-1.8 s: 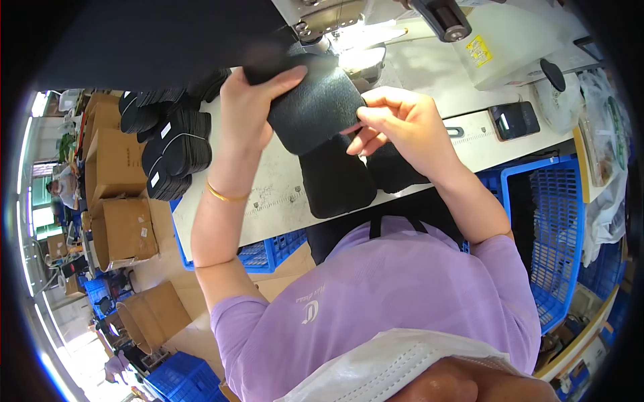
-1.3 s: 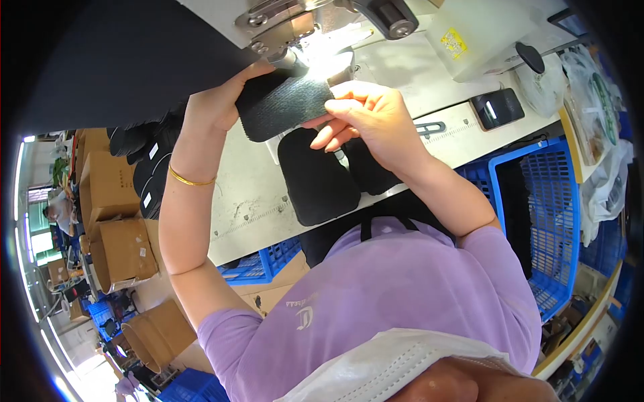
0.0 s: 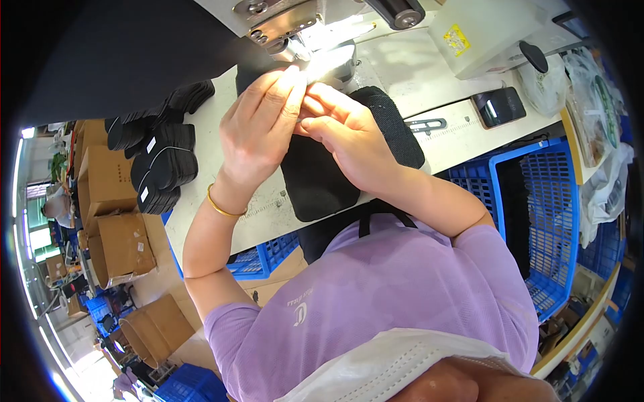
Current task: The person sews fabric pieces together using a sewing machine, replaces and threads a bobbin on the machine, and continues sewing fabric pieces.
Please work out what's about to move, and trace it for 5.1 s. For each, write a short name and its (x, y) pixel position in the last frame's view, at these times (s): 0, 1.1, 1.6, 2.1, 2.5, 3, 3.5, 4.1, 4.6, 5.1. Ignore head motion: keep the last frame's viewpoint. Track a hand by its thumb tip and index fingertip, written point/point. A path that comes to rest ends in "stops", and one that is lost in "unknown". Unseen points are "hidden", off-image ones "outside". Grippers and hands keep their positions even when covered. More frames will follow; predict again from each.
black layered fabric piece: (260, 76) (288, 105) (289, 97) (284, 108) (273, 99) (241, 88) (240, 81) (271, 64) (283, 92) (281, 96)
left hand: (291, 111)/(297, 82) (276, 102)/(298, 76) (302, 124)/(313, 85) (310, 145)/(321, 131) (317, 127)/(321, 109) (301, 99)/(303, 80) (295, 91)/(299, 68) (294, 85)/(302, 72) (268, 121)/(285, 90) (309, 134)/(318, 104)
right hand: (304, 123)/(286, 83) (299, 114)/(283, 108) (331, 123)/(317, 129) (334, 128)/(328, 141) (340, 111)/(335, 130) (327, 84)/(316, 97) (337, 93)/(325, 103) (331, 102)/(322, 114) (301, 124)/(290, 115) (328, 119)/(314, 120)

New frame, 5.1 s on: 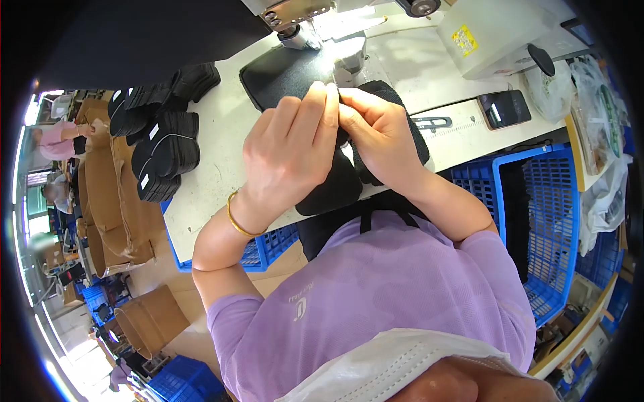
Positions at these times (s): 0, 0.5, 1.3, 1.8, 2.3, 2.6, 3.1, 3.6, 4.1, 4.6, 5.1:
black layered fabric piece: (290, 82) (268, 62) hidden hidden hidden hidden hidden hidden hidden hidden hidden
smooth black fabric piece: (333, 183) (333, 183) (333, 183) (304, 169) (269, 148) (276, 143) (279, 99) (287, 71) (295, 69) (279, 65) (266, 56)
black mesh fabric piece: (397, 121) (397, 121) (374, 130) (371, 132) (313, 127) (301, 120) hidden hidden hidden hidden hidden
left hand: (316, 122)/(327, 92) (309, 91)/(318, 69) (253, 30)/(247, 21) (321, 166)/(293, 130) (271, 131)/(258, 114) (261, 135)/(252, 114) (277, 74)/(265, 58) (270, 39)/(273, 25) (306, 102)/(303, 76) (302, 115)/(312, 84) (303, 97)/(310, 71)
right hand: (336, 107)/(322, 108) (329, 83)/(313, 89) (380, 139)/(402, 97) (389, 132)/(397, 99) (338, 145)/(334, 135) (347, 154)/(347, 148) (343, 116)/(334, 116) (332, 85)/(323, 93) (331, 91)/(319, 86) (320, 124)/(299, 91) (316, 108)/(294, 73)

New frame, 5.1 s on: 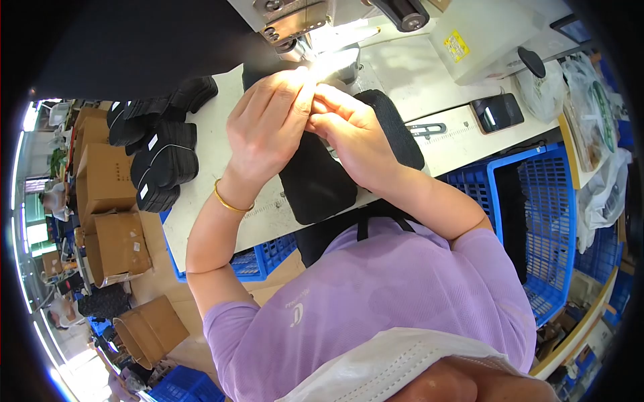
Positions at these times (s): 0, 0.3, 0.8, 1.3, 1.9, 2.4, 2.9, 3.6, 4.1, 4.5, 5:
smooth black fabric piece: (265, 70) (262, 66) (265, 65) (285, 92) (290, 102) (288, 98) (247, 83) (237, 84) (263, 61) (283, 87) (293, 103)
left hand: (300, 109)/(306, 83) (303, 102)/(304, 84) (294, 90)/(299, 72) (295, 113)/(314, 82) (316, 141)/(327, 129) (319, 134)/(325, 118) (311, 109)/(312, 90) (297, 89)/(304, 70) (272, 85)/(287, 61) (280, 110)/(301, 87) (316, 151)/(322, 118)
right hand: (312, 119)/(291, 85) (313, 113)/(294, 79) (315, 113)/(299, 83) (319, 112)/(304, 110) (342, 127)/(340, 137) (342, 121)/(338, 134) (333, 84)/(323, 102) (337, 95)/(323, 107) (342, 109)/(330, 120) (306, 123)/(295, 110) (336, 128)/(320, 120)

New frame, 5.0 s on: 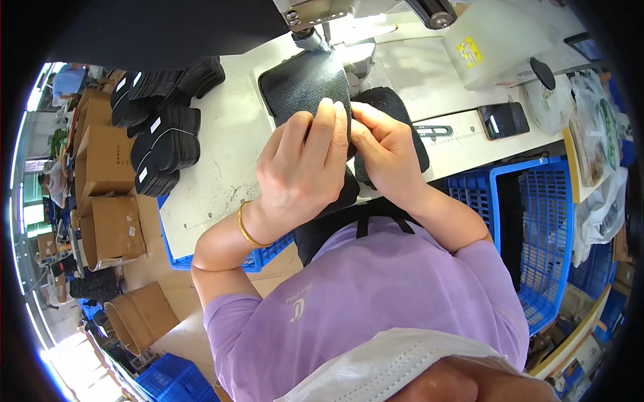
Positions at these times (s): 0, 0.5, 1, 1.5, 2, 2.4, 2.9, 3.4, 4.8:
smooth black fabric piece: (305, 92) (285, 62) (295, 67) (302, 81) hidden hidden hidden hidden hidden
smooth black fabric piece: (342, 191) (342, 191) (342, 191) (342, 191) (342, 191) (314, 167) (307, 160) (295, 135) (306, 70)
black mesh fabric piece: (394, 121) (394, 121) (394, 121) (394, 121) (379, 135) (378, 133) (420, 104) (330, 121) hidden
left hand: (325, 142)/(335, 109) (325, 107)/(329, 82) (312, 98)/(327, 69) (262, 70)/(257, 55) (286, 45)/(265, 32) (324, 161)/(289, 126) (308, 141)/(275, 109) (265, 127)/(256, 108) (294, 57)/(279, 28)
right hand: (347, 121)/(331, 111) (343, 93)/(321, 88) (338, 88)/(317, 80) (373, 116)/(382, 95) (380, 148)/(405, 107) (400, 137)/(410, 103) (435, 122)/(456, 105) (353, 153)/(354, 147) (341, 84)/(334, 82)

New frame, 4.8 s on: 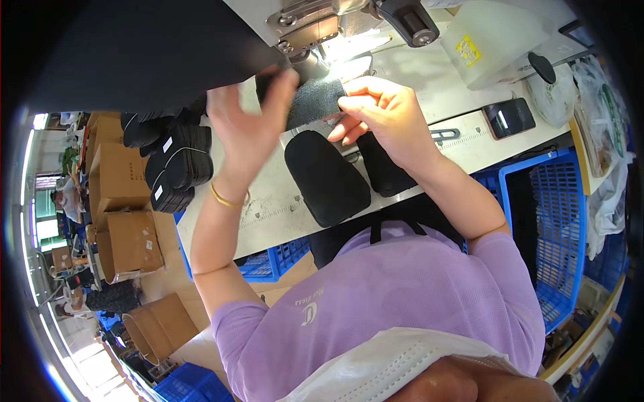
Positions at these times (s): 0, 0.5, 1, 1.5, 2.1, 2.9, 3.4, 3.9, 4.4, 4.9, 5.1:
smooth black fabric piece: (302, 98) (296, 90) (288, 81) (288, 76) (311, 108) (316, 121) (301, 112) (261, 97) (256, 97) (290, 77) (293, 93)
left hand: (294, 77)/(276, 50) (313, 129)/(322, 104) (311, 118)/(318, 90) (318, 107)/(320, 90) (297, 120)/(318, 90) (329, 150)/(339, 134) (329, 134)/(336, 118) (314, 108)/(318, 86) (313, 99)/(317, 77) (303, 96)/(309, 75) (273, 97)/(288, 74)
right hand: (342, 100)/(335, 98) (334, 138)/(315, 106) (327, 129)/(309, 89) (326, 130)/(310, 87) (323, 128)/(305, 112) (356, 139)/(353, 154) (353, 116)/(347, 138) (341, 92)/(326, 105) (343, 104)/(330, 116) (353, 112)/(342, 125) (346, 111)/(331, 117)

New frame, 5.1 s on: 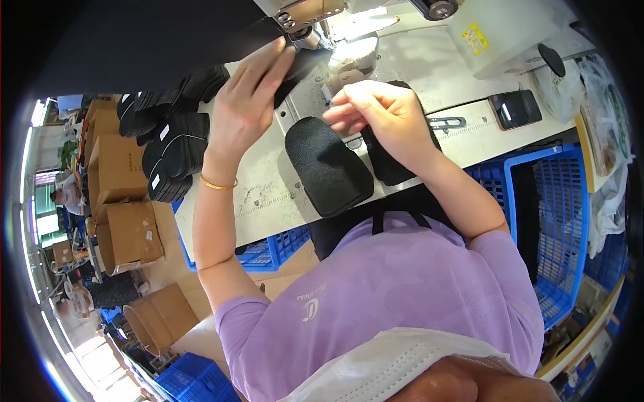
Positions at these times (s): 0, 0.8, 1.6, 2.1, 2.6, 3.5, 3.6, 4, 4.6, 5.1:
smooth black fabric piece: (294, 68) (304, 83) (307, 76) hidden hidden hidden hidden hidden hidden hidden
smooth black fabric piece: (328, 167) (328, 167) (328, 167) (328, 167) (343, 155) (310, 139) (305, 137) (294, 109) (308, 75) (317, 66)
black mesh fabric piece: (390, 151) (390, 151) (390, 151) (394, 132) (390, 133) (328, 111) (325, 109) hidden hidden hidden
left hand: (272, 80)/(289, 55) (332, 122)/(341, 92) (329, 97)/(330, 68) (277, 34)/(267, 28) (337, 144)/(314, 113) (296, 133)/(280, 110) (297, 129)/(277, 108) (298, 95)/(280, 72) (291, 42)/(283, 33) (317, 101)/(317, 76)
right hand: (349, 93)/(334, 100) (354, 104)/(332, 102) (351, 84)/(330, 85) (409, 131)/(431, 95) (402, 135)/(412, 108) (375, 154)/(376, 149) (372, 153)/(371, 147) (361, 137)/(350, 136) (350, 88)/(344, 101) (347, 94)/(337, 94)

